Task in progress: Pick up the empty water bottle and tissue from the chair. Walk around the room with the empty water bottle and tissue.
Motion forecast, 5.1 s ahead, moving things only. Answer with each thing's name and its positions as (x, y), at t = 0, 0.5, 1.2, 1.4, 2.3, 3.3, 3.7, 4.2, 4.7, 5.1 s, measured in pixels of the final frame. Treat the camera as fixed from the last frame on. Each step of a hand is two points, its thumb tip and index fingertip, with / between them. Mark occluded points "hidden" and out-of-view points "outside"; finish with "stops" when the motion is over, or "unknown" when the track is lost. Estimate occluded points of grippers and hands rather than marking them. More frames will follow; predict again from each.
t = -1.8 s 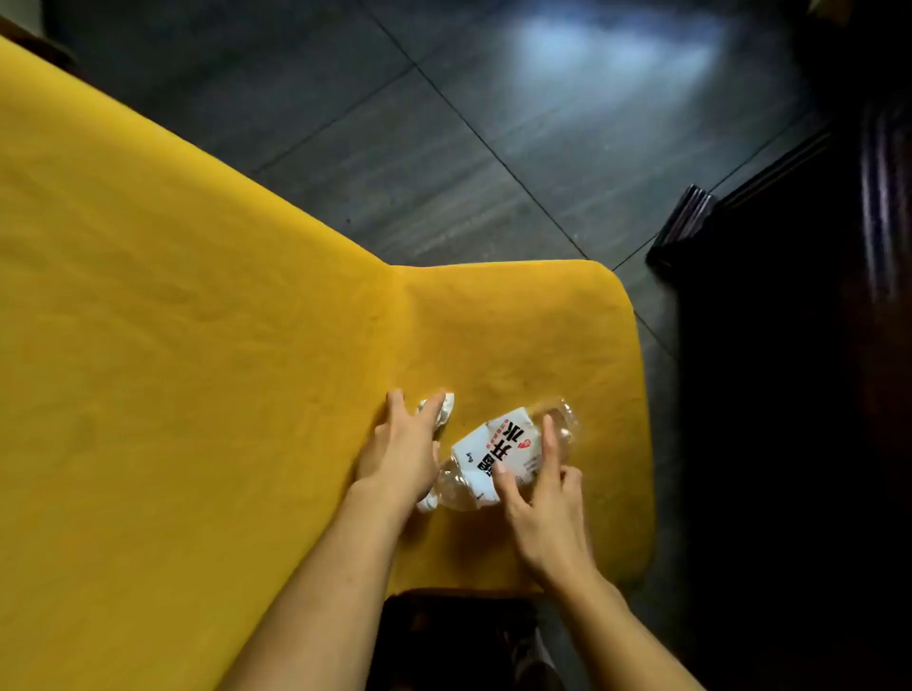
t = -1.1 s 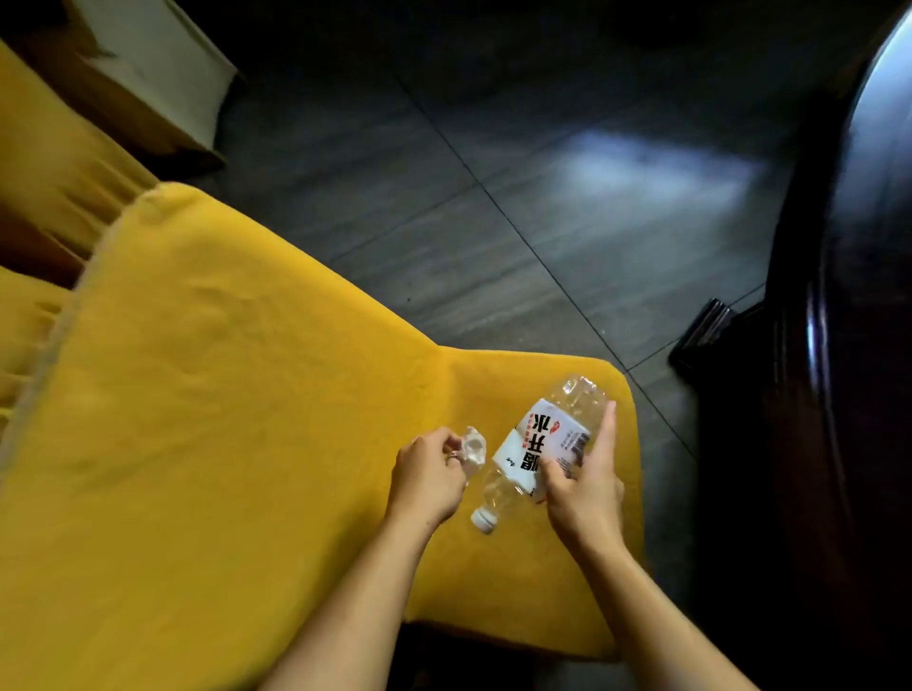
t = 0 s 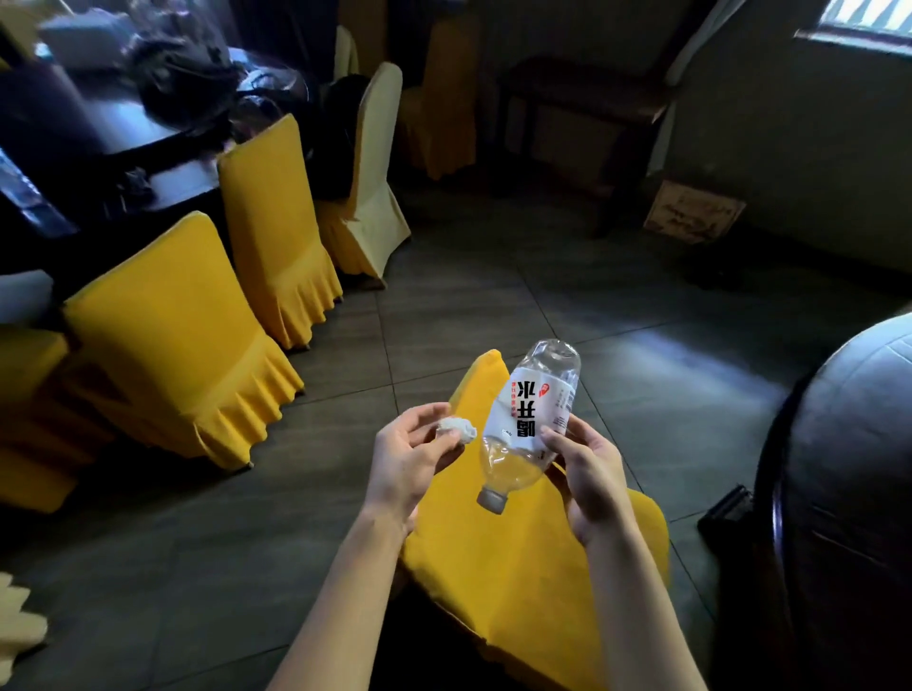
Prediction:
empty plastic water bottle: (529, 420) (352, 376) (398, 253) (423, 229) (587, 146) (787, 113) (851, 95) outside outside outside
crumpled white tissue: (456, 429) (266, 366) (333, 235) (370, 211) (550, 116) (754, 90) (831, 65) outside outside outside
left hand: (457, 434)/(450, 410) (265, 369)/(268, 345) (332, 236)/(334, 218) (370, 212)/(372, 196) (549, 117)/(555, 114) (754, 89)/(760, 87) (833, 64)/(842, 64) outside outside outside
right hand: (537, 434)/(538, 413) (358, 392)/(360, 371) (403, 260)/(406, 250) (428, 234)/(432, 225) (588, 147)/(595, 144) (791, 114)/(797, 111) (852, 96)/(861, 93) outside outside outside

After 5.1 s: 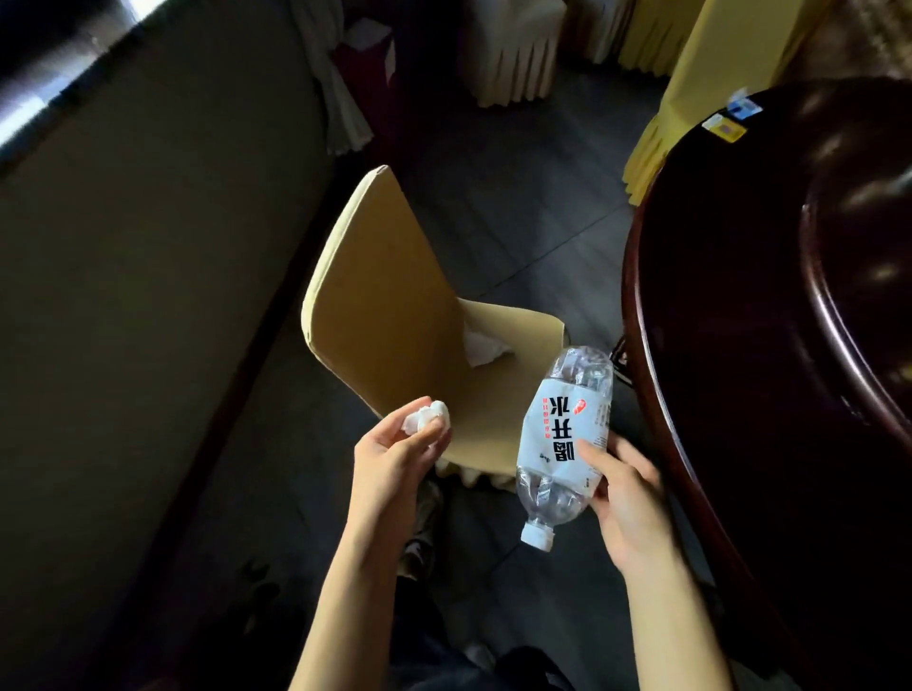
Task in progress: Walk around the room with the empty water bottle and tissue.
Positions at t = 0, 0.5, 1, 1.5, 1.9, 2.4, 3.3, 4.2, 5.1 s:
empty plastic water bottle: (566, 440) (524, 366) (543, 369) (562, 320) (528, 253) (321, 216) (105, 139) outside outside
crumpled white tissue: (428, 419) (465, 337) (483, 326) (499, 316) (456, 263) (220, 250) (4, 153) outside outside
loose white tissue: (483, 348) (483, 348) (485, 346) (510, 329) (469, 265) (241, 256) (11, 153) outside outside
left hand: (444, 423)/(436, 403) (475, 343)/(470, 342) (479, 364)/(477, 357) (508, 326)/(503, 323) (465, 277)/(467, 252) (233, 265)/(235, 238) (7, 153)/(9, 143) outside outside
right hand: (576, 449)/(572, 427) (533, 370)/(532, 361) (549, 374)/(546, 366) (571, 323)/(565, 316) (539, 256)/(531, 249) (330, 219)/(325, 205) (111, 137)/(114, 129) outside outside

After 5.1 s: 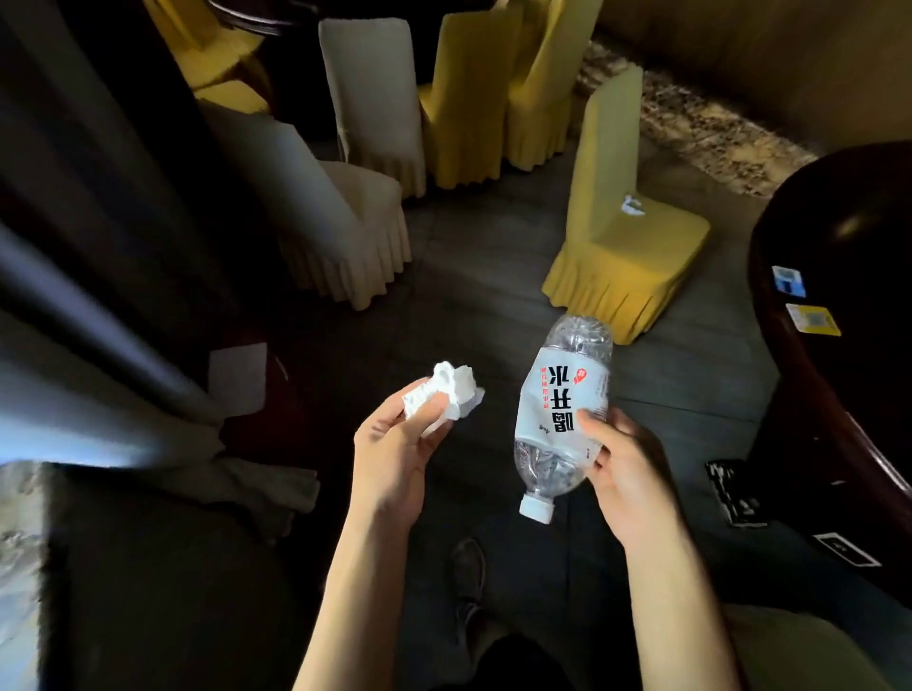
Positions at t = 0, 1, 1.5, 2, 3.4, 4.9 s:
empty plastic water bottle: (563, 413) (616, 141) (645, 111) (699, 102) (685, 195) (636, 16)
crumpled white tissue: (443, 395) (547, 125) (592, 102) (657, 87) (648, 200) outside
loose white tissue: (447, 392) (552, 125) (596, 103) (660, 88) (647, 203) outside
small white tissue: (631, 207) (631, 207) (631, 207) (631, 207) (650, 200) outside
left hand: (441, 403)/(442, 383) (546, 124)/(548, 119) (596, 98)/(596, 101) (655, 92)/(661, 84) (644, 199)/(644, 201) outside
right hand: (573, 418)/(572, 400) (623, 144)/(621, 136) (651, 116)/(650, 107) (703, 105)/(702, 102) (689, 194)/(690, 195) (639, 15)/(639, 19)

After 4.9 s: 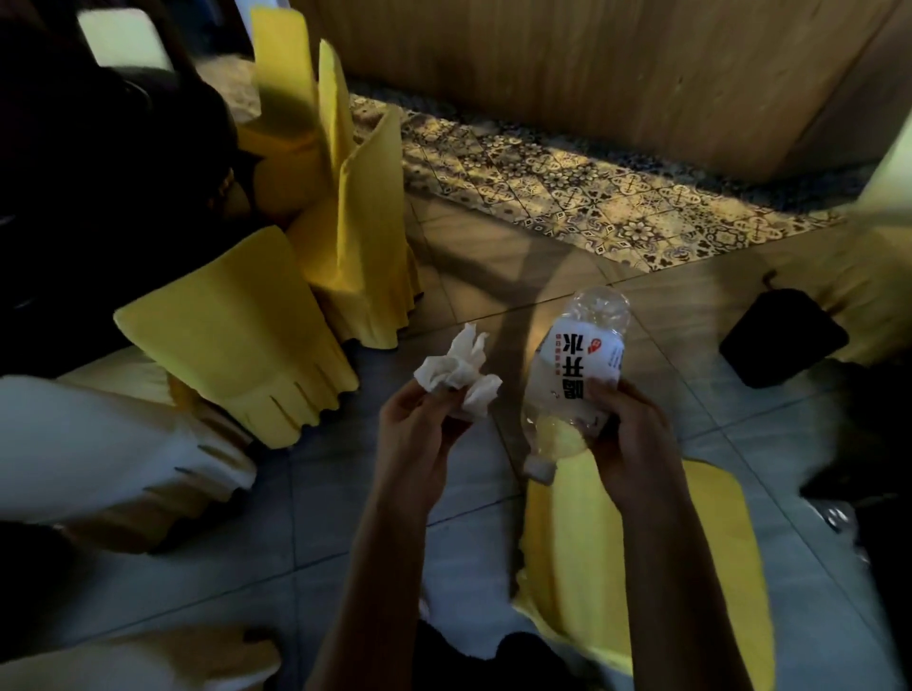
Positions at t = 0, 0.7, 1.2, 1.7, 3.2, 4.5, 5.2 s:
empty plastic water bottle: (574, 378) (498, 248) (570, 153) (665, 129) outside outside outside
crumpled white tissue: (456, 373) (436, 293) (509, 213) (598, 179) (830, 136) (911, 252) (879, 290)
loose white tissue: (460, 376) (403, 246) (505, 147) (600, 102) (872, 48) outside outside
small white tissue: (462, 360) (408, 241) (508, 147) (603, 106) (874, 50) outside outside
left hand: (466, 378)/(474, 363) (400, 256)/(403, 232) (501, 154)/(510, 154) (596, 80)/(600, 102) (868, 53)/(871, 56) outside outside
right hand: (588, 388)/(579, 373) (506, 255)/(509, 250) (577, 161)/(579, 156) (666, 126)/(671, 132) outside outside outside

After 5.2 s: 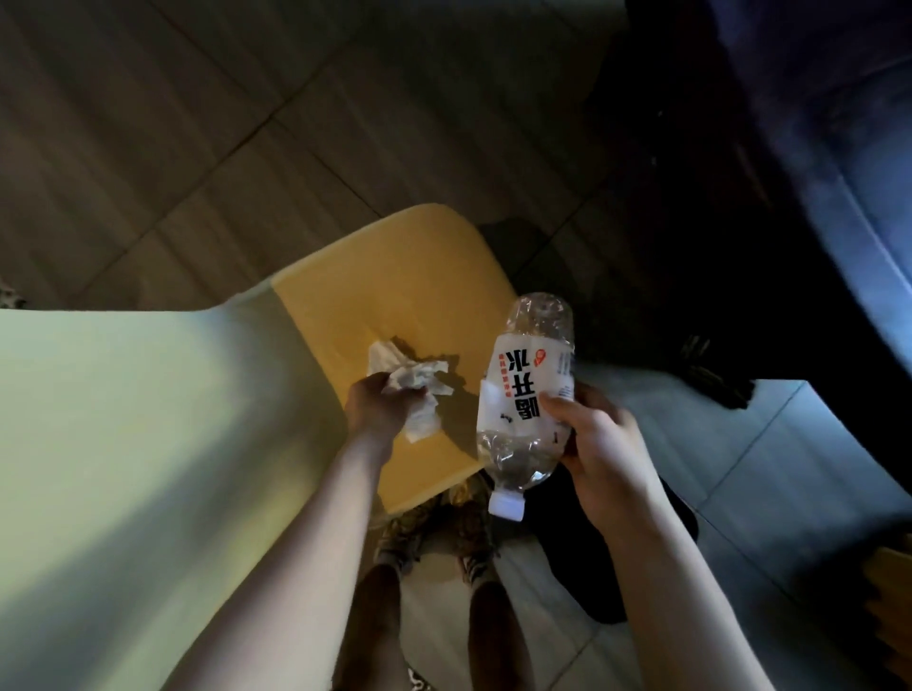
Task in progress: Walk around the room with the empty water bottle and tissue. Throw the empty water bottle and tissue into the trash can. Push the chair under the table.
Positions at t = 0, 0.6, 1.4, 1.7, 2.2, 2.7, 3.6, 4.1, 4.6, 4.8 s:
empty plastic water bottle: (526, 398) (666, 491) (693, 624) (656, 582) (674, 548) (674, 548) hidden hidden hidden hidden
crumpled white tissue: (415, 383) (480, 371) (563, 500) (554, 499) (573, 504) (600, 512) stops
loose white tissue: (416, 388) (512, 401) (633, 567) (615, 556) (632, 554) (699, 611) hidden hidden hidden hidden
small white tissue: (416, 382) (512, 396) (633, 566) (615, 555) (632, 554) (699, 611) hidden hidden hidden hidden
folded white tissue: (390, 362) (509, 406) (626, 571) (608, 564) (628, 558) (699, 611) hidden hidden hidden hidden
left hand: (426, 392)/(411, 391) (515, 391)/(513, 369) (644, 572)/(636, 544) (627, 562)/(616, 540) (641, 564)/(632, 534) (682, 597)/(681, 552) unknown
right hand: (541, 404)/(536, 387) (679, 511)/(676, 478) (696, 629)/(701, 619) (657, 580)/(656, 570) (677, 594)/(682, 582) (750, 679)/(779, 660) unknown

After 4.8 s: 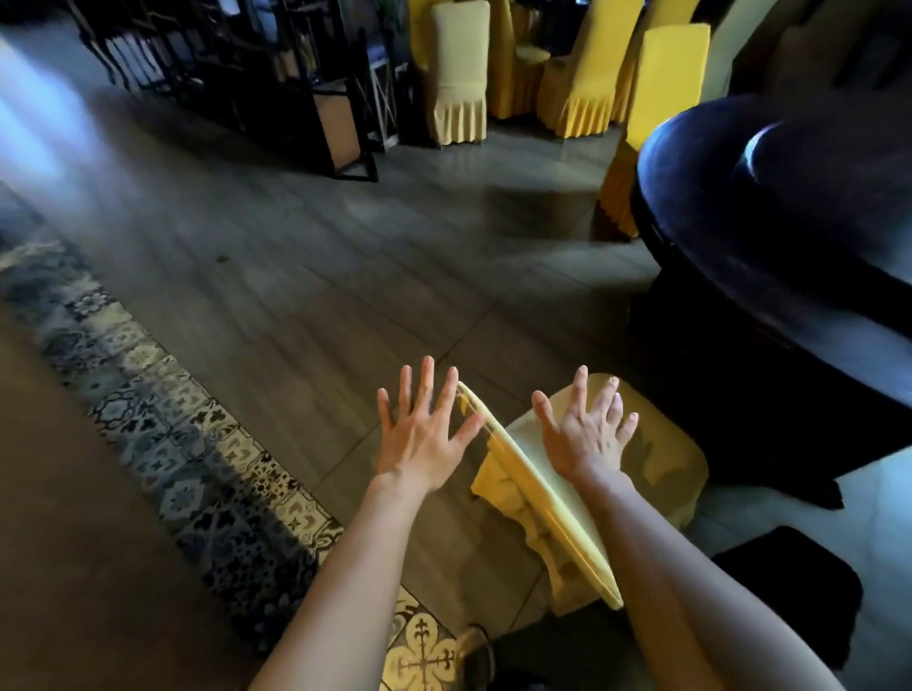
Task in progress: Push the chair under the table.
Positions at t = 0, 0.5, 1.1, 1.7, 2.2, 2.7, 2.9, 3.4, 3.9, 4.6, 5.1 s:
chair with pale yellow cover: (563, 492) (563, 492) (578, 483) (585, 473) (623, 432) (663, 407) (668, 405) (680, 399) (676, 391) (664, 395) (664, 395)
left hand: (476, 412)/(450, 364) (500, 393)/(496, 354) (517, 421)/(533, 400) (541, 386)/(551, 373) (601, 328)/(606, 322) (655, 289)/(657, 286) (671, 280)/(670, 276) (703, 261)/(700, 257) (735, 237)/(726, 242) (722, 231)/(716, 229) (648, 141)/(646, 130)
right hand: (540, 393)/(585, 369) (565, 413)/(617, 408) (547, 444)/(592, 462) (572, 434)/(625, 427) (633, 371)/(683, 364) (689, 327)/(735, 322) (705, 318)/(748, 315) (737, 297)/(777, 295) (772, 268)/(808, 269) (759, 252)/(795, 258) (672, 165)/(711, 155)

